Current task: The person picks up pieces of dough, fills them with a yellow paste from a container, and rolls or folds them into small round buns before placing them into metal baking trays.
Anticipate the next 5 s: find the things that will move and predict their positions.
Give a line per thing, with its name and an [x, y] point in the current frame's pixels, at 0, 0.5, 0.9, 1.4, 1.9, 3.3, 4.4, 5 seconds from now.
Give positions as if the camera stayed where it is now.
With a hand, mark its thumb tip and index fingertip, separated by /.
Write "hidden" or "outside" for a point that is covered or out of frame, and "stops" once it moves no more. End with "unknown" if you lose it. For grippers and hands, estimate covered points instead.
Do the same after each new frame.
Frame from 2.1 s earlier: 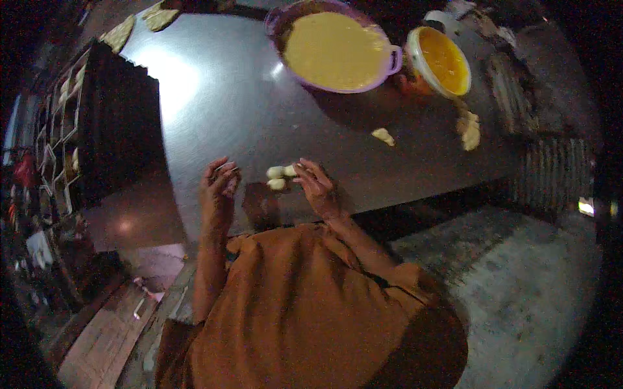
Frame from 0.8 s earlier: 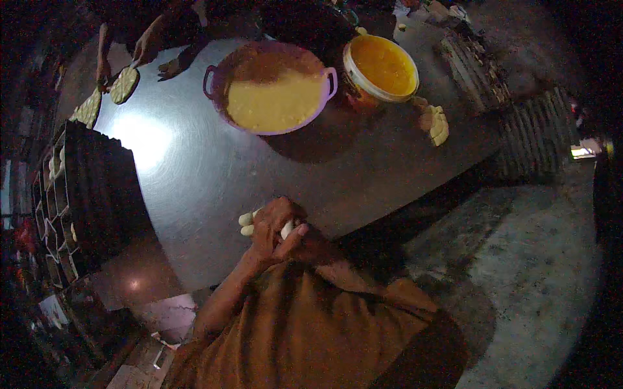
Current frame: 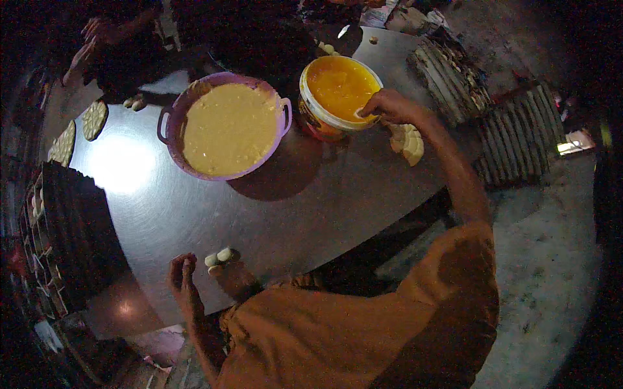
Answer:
dough piece shaped into a bun: [362, 113] [369, 115] [269, 193] [198, 255] [164, 271] [172, 285] [178, 281] [199, 277]
left hand: [187, 262]/[190, 258] [192, 260]/[195, 257] [246, 235]/[258, 223] [193, 260]/[200, 255] [176, 259]/[176, 252] [181, 275]/[183, 261] [192, 268]/[198, 263] [211, 268]/[198, 239]
right hand: [376, 115]/[361, 110] [372, 112]/[361, 112] [293, 200]/[273, 166] [230, 248]/[221, 213] [204, 273]/[186, 263] [193, 265]/[193, 255] [202, 259]/[193, 254] [217, 259]/[216, 248]

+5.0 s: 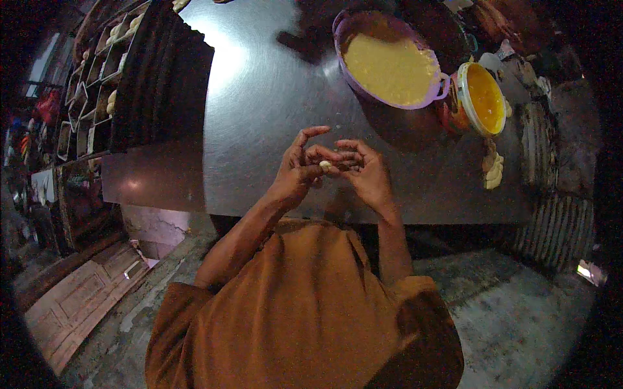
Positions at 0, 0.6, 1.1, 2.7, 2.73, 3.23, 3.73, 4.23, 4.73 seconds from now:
cluster of small dough buns: [312, 172] [312, 172] [295, 177] [64, 153] [64, 153] hidden hidden hidden hidden
slab of scored dough: [494, 169] [494, 169] [494, 169] [494, 169] [494, 169] [494, 169] [476, 159] [477, 160] [486, 159]
left hand: [329, 167]/[325, 135] [234, 164]/[231, 154] [195, 174]/[194, 169] [164, 176]/[164, 174] [161, 176]/[161, 174] [444, 177]/[438, 173] [489, 156]/[490, 144] [478, 159]/[479, 155] [500, 157]/[505, 153]
right hand: [334, 162]/[336, 153] [321, 189]/[327, 171] [308, 185]/[317, 159] [152, 108]/[153, 101] [189, 97]/[192, 92] [482, 194]/[485, 197] [488, 172]/[487, 177] [495, 174]/[489, 176] [483, 167]/[487, 165]

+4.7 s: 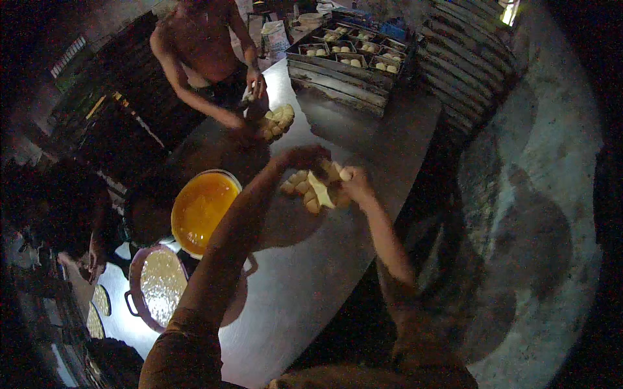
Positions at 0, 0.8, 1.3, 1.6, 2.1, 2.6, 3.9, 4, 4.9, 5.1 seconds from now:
slab of scored dough: [321, 185] [220, 345] [189, 377] [209, 375] stops
small dough lump: hidden hidden hidden hidden hidden [263, 257] hidden hidden [248, 300] [248, 300]
dough piece shaped into a bun: hidden hidden hidden hidden hidden [222, 317] [221, 314] [220, 315] [204, 331] [190, 335]
short dough strip: hidden hidden hidden hidden hidden hidden hidden hidden [232, 338] [260, 328]
left hand: [323, 166]/[323, 154] [218, 315]/[213, 282] [206, 372]/[200, 364] [211, 384]/[203, 376] [214, 305]/[208, 297] [198, 316]/[195, 312] [199, 318]/[205, 314] [191, 322]/[201, 322] [179, 336]/[187, 332] [173, 339]/[181, 334]
right hand: [338, 181]/[341, 170] [252, 313]/[243, 286] [221, 371]/[202, 363] [231, 356]/[222, 348] [229, 293]/[230, 285] [255, 272]/[257, 261] [222, 309]/[219, 300] [227, 304]/[224, 294] [260, 322]/[258, 314] [283, 317]/[283, 309]

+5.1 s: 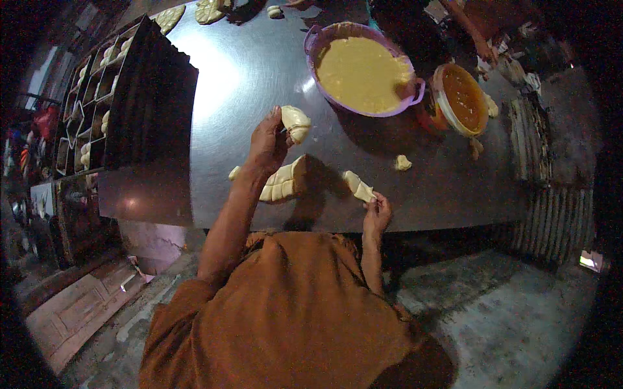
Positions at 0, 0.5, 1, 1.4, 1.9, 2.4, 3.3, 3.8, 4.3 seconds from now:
dough piece shaped into a bun: [295, 124] [327, 147] [407, 152] [375, 156] [360, 159] [368, 160] hidden hidden [365, 186]
diamond-shaped dough piece: hidden hidden [338, 186] [335, 152] [331, 146] stops
left hand: [278, 107]/[292, 112] [333, 158]/[327, 142] [337, 194]/[337, 191] [339, 141]/[333, 141] [338, 156]/[341, 164] [320, 136]/[343, 158] [301, 140]/[318, 132] [348, 180]/[352, 162] [373, 187]/[384, 176]
right hand: [372, 197]/[374, 192] [335, 147]/[336, 144] [423, 155]/[423, 144] [392, 163]/[392, 150] [379, 159]/[378, 148] [388, 160]/[386, 149] [317, 179]/[319, 162] [343, 179]/[334, 181] [379, 193]/[357, 177]

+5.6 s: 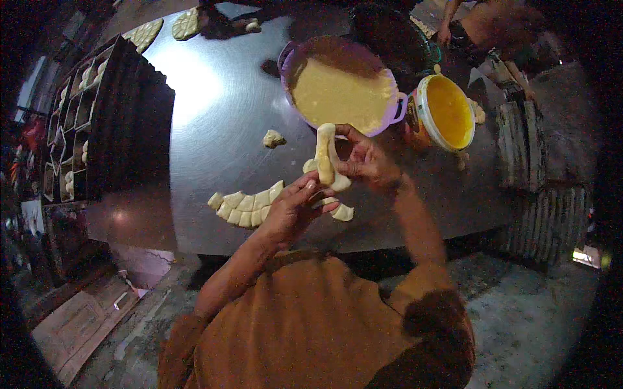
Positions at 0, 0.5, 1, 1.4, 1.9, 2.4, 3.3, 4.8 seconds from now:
dough piece shaped into a bun: [328, 159] [316, 170] [304, 195] [277, 202] [265, 207] [264, 197] [254, 210] [239, 162]
left hand: [312, 180]/[327, 172] [286, 170]/[302, 164] [291, 199]/[294, 194] [260, 191]/[272, 192] [251, 216]/[260, 199] [244, 200]/[257, 195] [233, 214]/[242, 207] [164, 203]/[158, 188]
right hand: [338, 168]/[326, 132] [334, 183]/[337, 154] [312, 199]/[309, 181] [286, 215]/[271, 195] [263, 212]/[266, 200] [258, 229]/[245, 220] [244, 217]/[243, 202] [256, 164]/[248, 154]

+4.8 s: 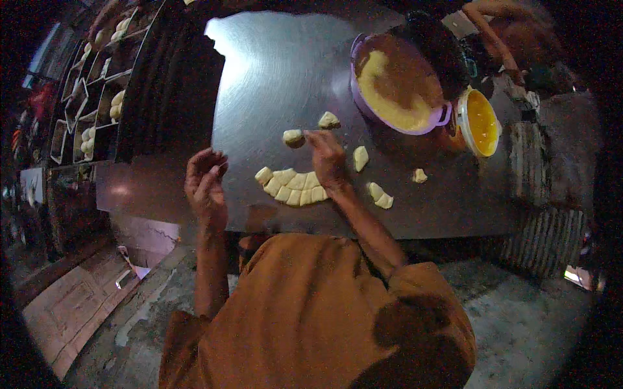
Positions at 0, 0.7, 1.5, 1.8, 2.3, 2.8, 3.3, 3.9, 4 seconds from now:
rounded dough piece: [329, 121] [402, 145] [475, 179] [478, 132] [469, 138] [470, 145] [464, 152] [384, 169] [381, 169]
left hand: [214, 169]/[207, 151] [355, 175]/[357, 159] [430, 199]/[429, 186] [374, 175]/[373, 171] [359, 173]/[358, 173] [357, 173]/[356, 172] [428, 170]/[431, 168] [364, 158]/[369, 156] [363, 157]/[365, 156]
right hand: [312, 142]/[308, 130] [332, 184]/[324, 173] [475, 185]/[476, 170] [477, 135]/[475, 123] [471, 142]/[467, 137] [471, 143]/[465, 138] [469, 161]/[465, 128] [391, 183]/[394, 165] [387, 184]/[389, 168]

